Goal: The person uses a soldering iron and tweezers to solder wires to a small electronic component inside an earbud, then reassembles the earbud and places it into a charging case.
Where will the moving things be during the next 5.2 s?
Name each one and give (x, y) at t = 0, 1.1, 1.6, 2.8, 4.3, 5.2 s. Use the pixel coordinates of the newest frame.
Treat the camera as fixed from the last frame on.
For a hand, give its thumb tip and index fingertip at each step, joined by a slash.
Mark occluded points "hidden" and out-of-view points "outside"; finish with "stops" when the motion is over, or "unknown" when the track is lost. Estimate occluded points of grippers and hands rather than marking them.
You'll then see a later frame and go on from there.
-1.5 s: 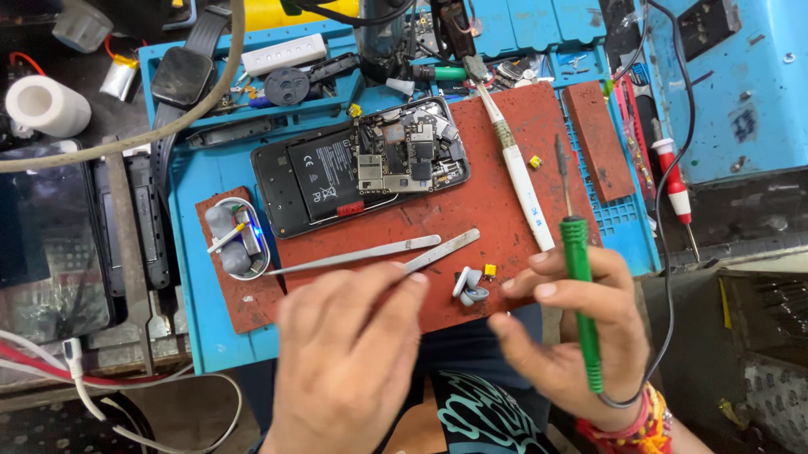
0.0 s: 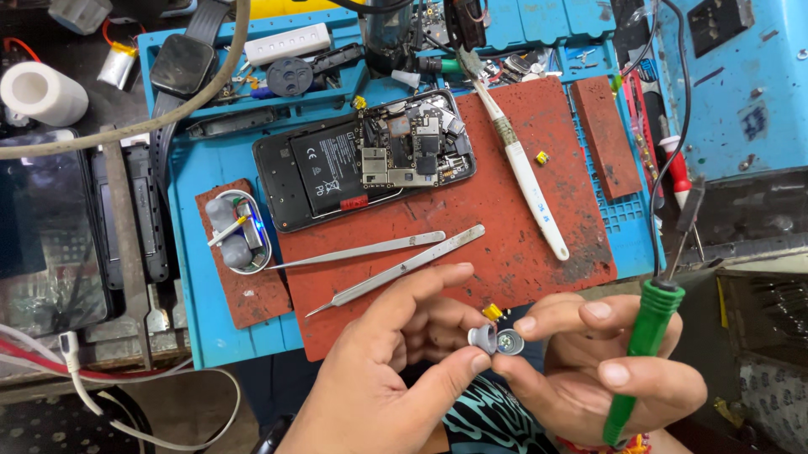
green soldering iron: (653, 318) (623, 336) (622, 303) (603, 265) (585, 258) (588, 268)
opened grey earbud with yellow battery: (495, 338) (489, 336) (491, 333) (488, 336) (484, 340) (481, 329)
left hand: (476, 360)/(468, 270) (474, 366)/(461, 292) (479, 365)/(468, 301) (467, 354)/(481, 317) (466, 360)/(474, 302) (478, 355)/(470, 300)
right hand: (500, 346)/(605, 344) (499, 355)/(590, 371) (508, 346)/(598, 348) (511, 343)/(593, 310) (508, 348)/(580, 303) (503, 339)/(572, 315)

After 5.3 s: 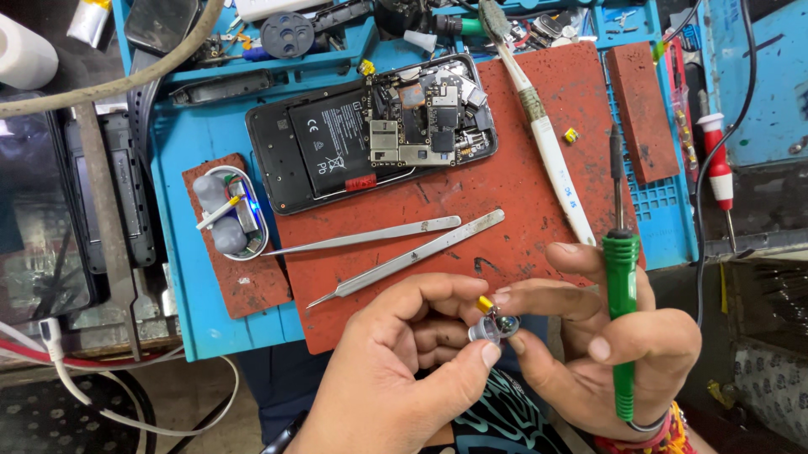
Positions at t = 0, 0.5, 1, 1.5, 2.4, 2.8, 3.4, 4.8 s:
green soldering iron: (621, 267) (597, 263) (587, 256) (575, 250) (578, 247) (583, 249) (594, 253) (613, 212)
opened grey earbud with yellow battery: (494, 327) (480, 316) (481, 304) (479, 296) (483, 290) (489, 289) (489, 290) (480, 290)
left hand: (491, 356)/(483, 294) (483, 342)/(464, 269) (481, 336)/(466, 266) (481, 329)/(465, 260) (482, 317)/(476, 258) (488, 312)/(480, 254) (491, 315)/(486, 245) (490, 314)/(474, 245)
right hand: (514, 339)/(601, 322) (505, 324)/(579, 307) (501, 308)/(569, 305) (501, 309)/(559, 302) (504, 299)/(558, 291) (507, 297)/(564, 292) (504, 302)/(574, 294) (530, 292)/(596, 255)

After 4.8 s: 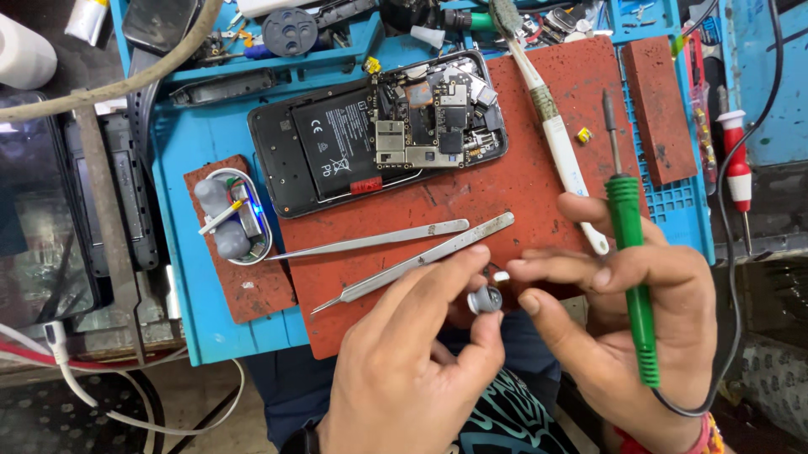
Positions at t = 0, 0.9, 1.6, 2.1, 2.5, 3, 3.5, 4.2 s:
green soldering iron: (626, 217) (586, 233) (625, 231) (580, 240) (604, 227) (606, 222) (621, 224) (627, 226)
opened grey earbud with yellow battery: (486, 298) (477, 280) (480, 279) (474, 283) (488, 274) stops
steel tweezers with stepped tip: (414, 262) (414, 262) (414, 262) (414, 262) (414, 262) (414, 262) (433, 256) (302, 295)
left hand: (496, 323)/(480, 251) (467, 301)/(459, 266) (469, 311)/(456, 265) (459, 306)/(454, 263) (467, 303)/(465, 273) (451, 303)/(445, 268) (425, 282)/(410, 248) (368, 290)/(340, 268)
right hand: (538, 298)/(608, 262) (489, 294)/(556, 288) (508, 294)/(589, 280) (480, 305)/(551, 289) (503, 293)/(574, 276) (505, 289)/(574, 269) (510, 290)/(589, 280) (512, 287)/(594, 277)

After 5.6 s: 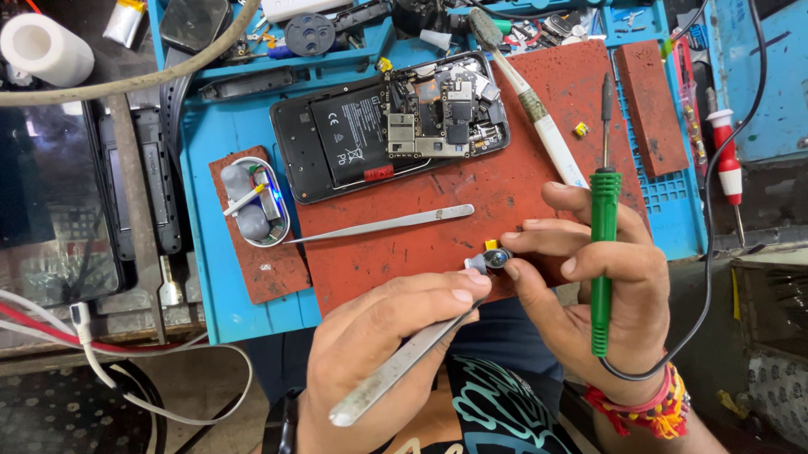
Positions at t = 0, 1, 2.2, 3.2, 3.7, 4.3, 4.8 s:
steel tweezers with stepped tip: (407, 357) (404, 352) (410, 377) (418, 378) (432, 378) (435, 379) (439, 379)
left hand: (466, 316)/(460, 294) (460, 316)/(458, 289) (466, 323)/(461, 306) (471, 340)/(464, 314) (470, 334)/(468, 312) (472, 332)/(470, 313) (465, 344)/(465, 328)

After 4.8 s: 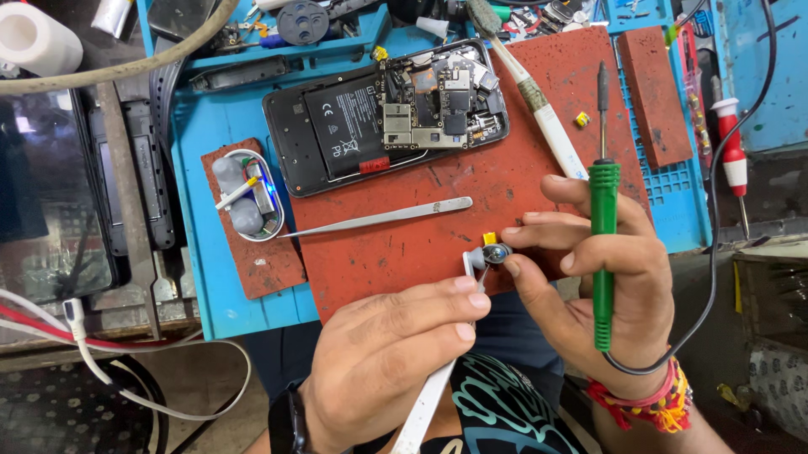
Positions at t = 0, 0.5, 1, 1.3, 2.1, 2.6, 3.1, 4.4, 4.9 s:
steel tweezers with stepped tip: (437, 380) (443, 379) (436, 376) (430, 372) (424, 369) (422, 364) (419, 369) (447, 376) (448, 376)
left hand: (465, 343)/(464, 327) (472, 337)/(472, 320) (470, 329)/(466, 312) (472, 327)/(462, 307) (469, 319)/(457, 302) (468, 315)/(455, 297) (470, 330)/(455, 311) (470, 366)/(467, 331) (472, 354)/(469, 326)
right hand: (510, 261)/(574, 244) (513, 260)/(578, 246) (514, 260)/(581, 245) (511, 261)/(579, 245) (517, 247)/(584, 238) stops

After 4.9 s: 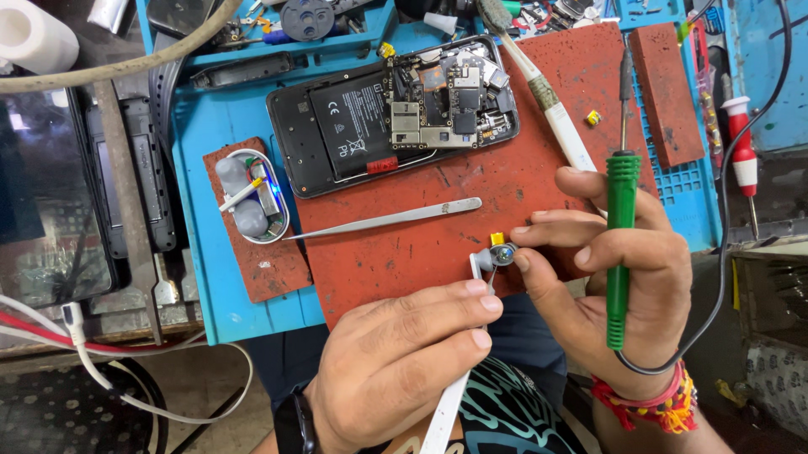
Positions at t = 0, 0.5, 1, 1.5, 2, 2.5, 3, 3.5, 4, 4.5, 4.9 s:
steel tweezers with stepped tip: (458, 383) (457, 384) (434, 376) (441, 380) (457, 387) (461, 387) (474, 394) (486, 404) (486, 409) stops
left hand: (482, 360)/(480, 333) (481, 362)/(477, 330) (479, 337)/(467, 312) (474, 347)/(469, 331) (479, 371)/(479, 335) (477, 372)/(482, 336) (476, 364)/(487, 347) (485, 380)/(494, 356) (481, 379)/(496, 358) (481, 371)/(495, 358) (478, 382)/(490, 365)

